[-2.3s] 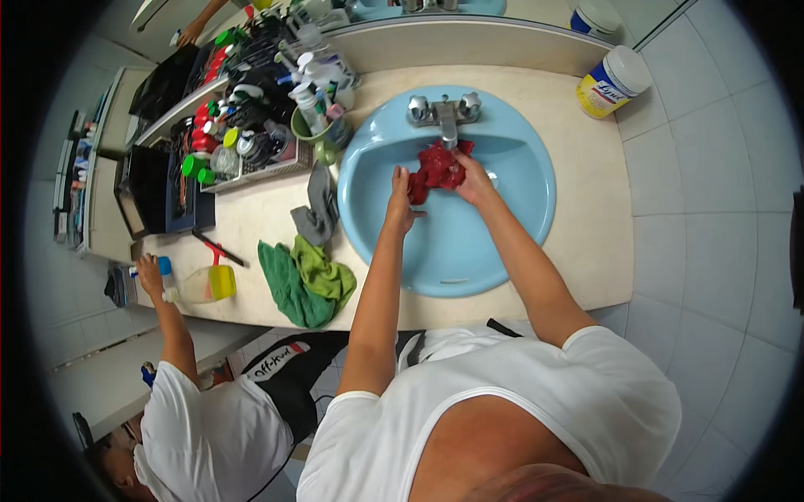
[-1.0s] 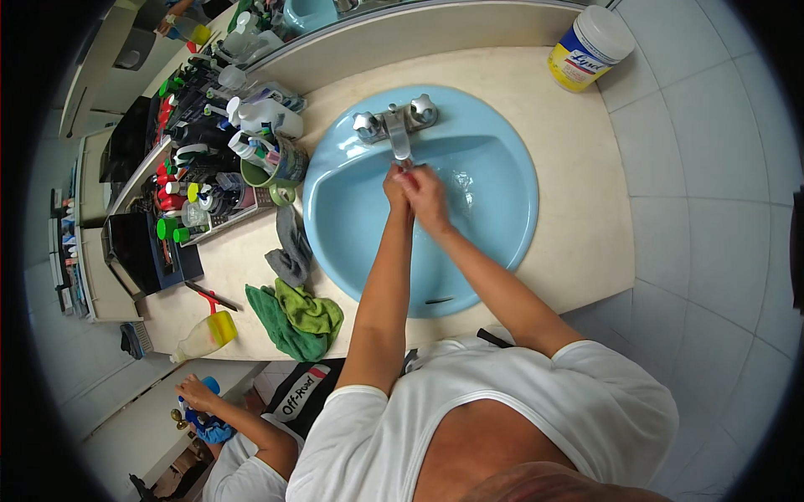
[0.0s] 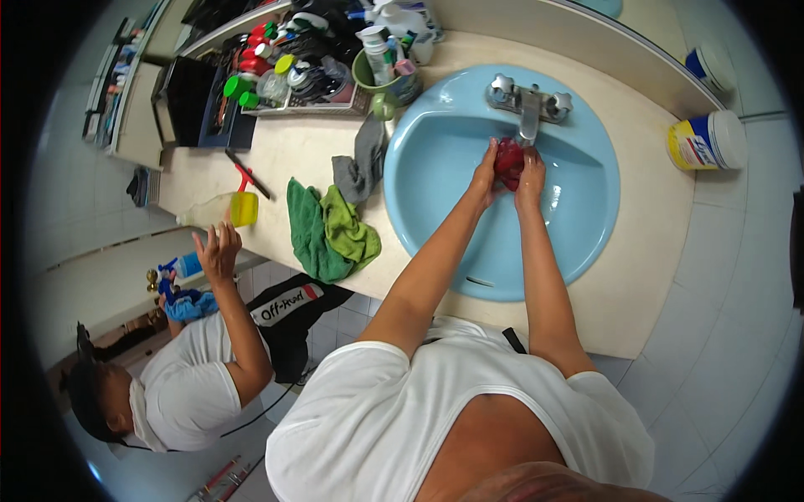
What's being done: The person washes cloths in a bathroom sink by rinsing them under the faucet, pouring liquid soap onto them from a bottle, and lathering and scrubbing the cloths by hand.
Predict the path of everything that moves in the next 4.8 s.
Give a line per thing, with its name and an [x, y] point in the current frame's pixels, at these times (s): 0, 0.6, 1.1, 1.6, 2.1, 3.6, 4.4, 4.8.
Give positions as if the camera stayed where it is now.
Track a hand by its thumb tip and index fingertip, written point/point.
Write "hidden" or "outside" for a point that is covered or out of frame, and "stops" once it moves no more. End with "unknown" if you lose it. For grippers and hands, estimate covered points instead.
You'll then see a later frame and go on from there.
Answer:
red cloth: [509, 162] [519, 183] [513, 171] [507, 158] [528, 166] [496, 170] [497, 168] [508, 163]
left hand: [495, 136]/[504, 144] [539, 158]/[548, 155] [525, 144]/[525, 138] [476, 141]/[483, 132] [518, 154]/[521, 137] [498, 150]/[500, 142] [494, 136]/[510, 145] [508, 141]/[511, 138]
right hand: [521, 142]/[519, 141] [525, 165]/[511, 159] [511, 158]/[512, 159] [533, 157]/[534, 148] [553, 149]/[542, 145] [509, 150]/[498, 149] [505, 146]/[504, 138] [522, 142]/[520, 139]

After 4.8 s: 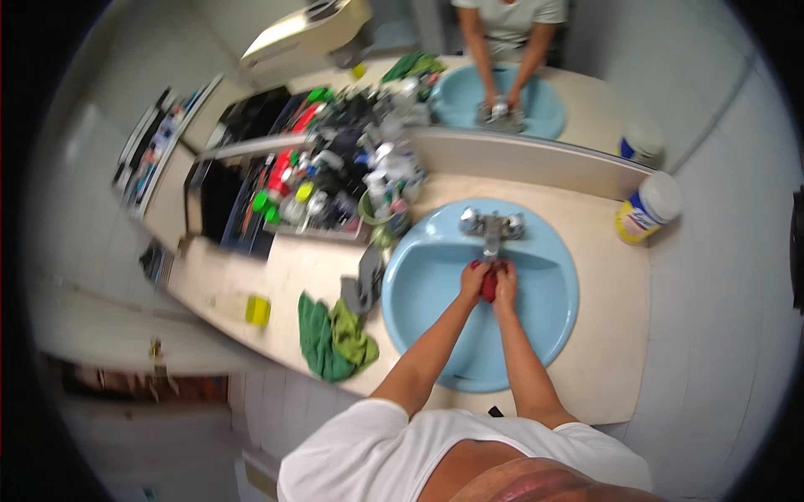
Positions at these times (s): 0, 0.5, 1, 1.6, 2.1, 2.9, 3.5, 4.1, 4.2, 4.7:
red cloth: [489, 281] [485, 285] [481, 290] [496, 280] [498, 276] [489, 286] [482, 281] [488, 278] [488, 279] [454, 296]
left hand: [487, 263]/[491, 260] [499, 265]/[494, 267] [483, 266]/[491, 270] [495, 269]/[495, 257] [497, 260]/[506, 268] [482, 263]/[491, 272] [480, 257]/[484, 259] [491, 262]/[503, 256] [494, 260]/[502, 257] [458, 268]/[463, 271]
right hand: [498, 261]/[497, 259] [502, 263]/[491, 266] [479, 268]/[486, 269] [514, 264]/[509, 267] [506, 262]/[504, 267] [492, 264]/[495, 271] [508, 265]/[493, 265] [473, 288]/[481, 277] [474, 288]/[482, 282] [445, 310]/[450, 301]

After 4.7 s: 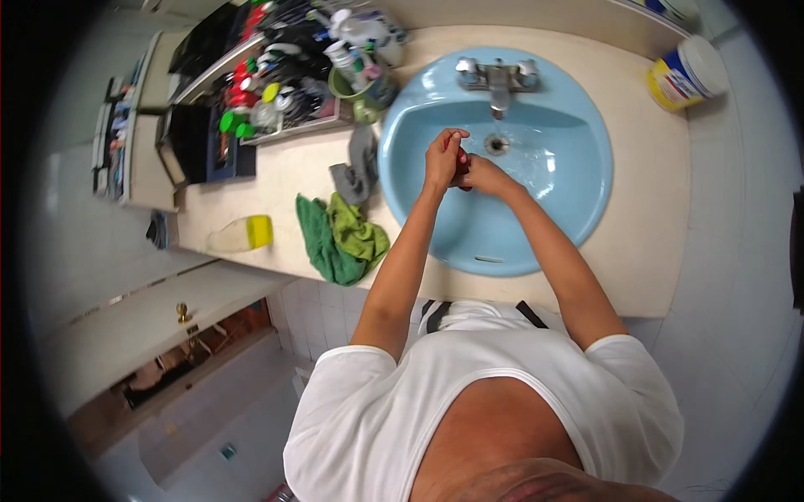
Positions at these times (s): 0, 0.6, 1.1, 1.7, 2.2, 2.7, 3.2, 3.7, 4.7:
red cloth: [461, 166] [309, 179] stops
gray cloth: [357, 171] [357, 171] [486, 176] [487, 132] [502, 158] [512, 149] [483, 135] [501, 150] [526, 138]
left hand: [460, 132]/[467, 135] [373, 160]/[355, 139] [483, 147]/[485, 136] [479, 113]/[489, 122] [505, 135]/[502, 118] [503, 130]/[501, 132] [464, 126]/[480, 123] [483, 120]/[498, 127] [541, 139]/[535, 135]
right hand: [454, 182]/[458, 171] [496, 113]/[485, 116] [508, 119]/[501, 111] [490, 125]/[497, 131] [512, 129]/[508, 128] [536, 125]/[534, 126] [464, 132]/[474, 138] [504, 118]/[505, 127] [530, 123]/[506, 113]

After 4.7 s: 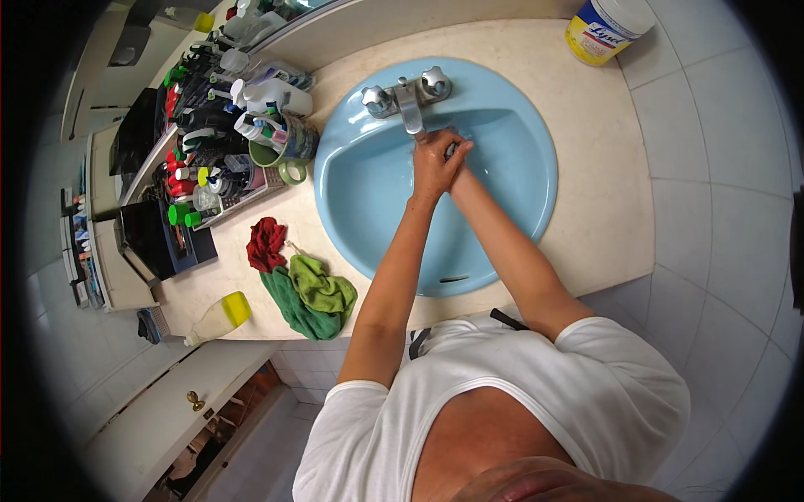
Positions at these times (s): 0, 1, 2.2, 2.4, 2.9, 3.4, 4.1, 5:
gray cloth: [451, 149] [431, 162] [454, 155] [444, 156] [447, 169] [446, 152] [429, 165] [281, 237]
lime green cloth: [322, 286] [322, 286] [322, 286] [322, 286] [322, 286] [322, 286] [322, 286] [327, 304]
left hand: [470, 143]/[463, 140] [419, 144]/[430, 147] [439, 128]/[436, 130] [434, 126]/[428, 122] [449, 130]/[453, 129] [423, 128]/[429, 127] [392, 150]/[401, 157] [324, 315]/[309, 302]
right hand: [459, 126]/[432, 123] [431, 148]/[428, 130] [452, 121]/[447, 124] [450, 126]/[424, 138] [432, 170]/[430, 156] [428, 156]/[427, 148] [425, 137]/[425, 141] [402, 154]/[399, 152]

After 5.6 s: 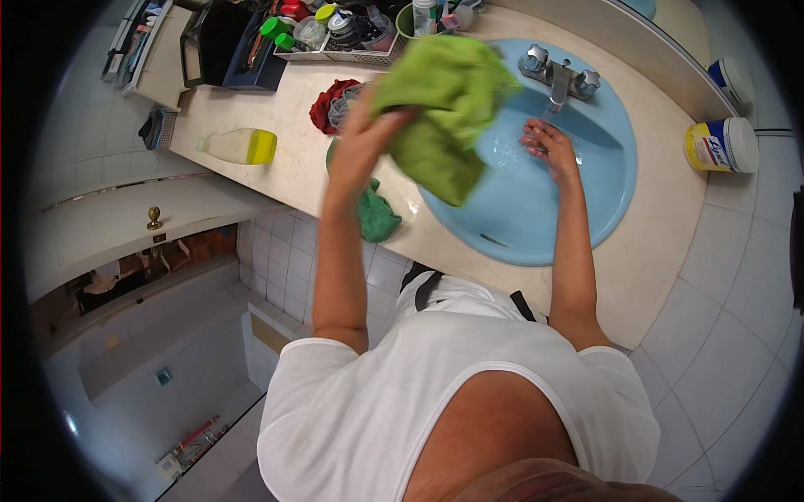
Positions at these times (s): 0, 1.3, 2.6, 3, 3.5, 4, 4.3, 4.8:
lime green cloth: [442, 110] [526, 175] [536, 145] [535, 149] [527, 139] [542, 144] [535, 138] [539, 133]
left hand: [403, 111]/[400, 84] [529, 148]/[524, 130] [532, 106]/[522, 102] [575, 115]/[578, 129] [510, 102]/[516, 101] [532, 150]/[532, 133] [524, 103]/[529, 108] [535, 113]/[543, 125]
right hand: [539, 127]/[532, 122] [526, 121]/[510, 117] [561, 137]/[568, 135] [535, 151]/[541, 144] [533, 135]/[531, 132] [562, 147]/[570, 131] [545, 155]/[557, 135] [550, 115]/[548, 115]

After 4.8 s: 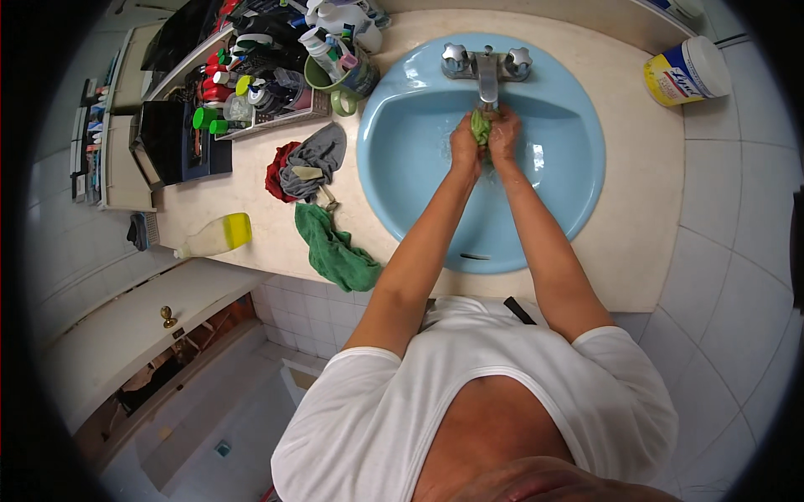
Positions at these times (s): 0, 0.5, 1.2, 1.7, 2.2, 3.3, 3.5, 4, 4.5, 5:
lime green cloth: [481, 129] [463, 130] [488, 144] [466, 137] [296, 166] [300, 176] stops
dark green cloth: [333, 250] [333, 250] [333, 250] [333, 250] [333, 250] [442, 192] [456, 184] [463, 170] [457, 154] [464, 142]
sink drain stopper: [329, 200] [329, 200] [329, 200] [329, 200] [329, 200] [329, 200] [329, 200] [304, 215] [257, 162] [251, 143]
left hand: [469, 111]/[483, 119] [445, 119]/[458, 125] [500, 112]/[507, 110] [466, 108]/[472, 108] [338, 139]/[310, 127] [389, 210]/[358, 174] [342, 206]/[322, 197] [310, 240]/[305, 231] [264, 154]/[255, 150] [432, 121]/[438, 120]
right hand: [485, 106]/[484, 106] [488, 100]/[480, 98] [480, 136]/[475, 129] [451, 149]/[458, 138] [450, 173]/[450, 155] [470, 103]/[457, 106] [466, 114]/[468, 103] [486, 130]/[484, 111] [468, 180]/[455, 147] [490, 120]/[489, 114]

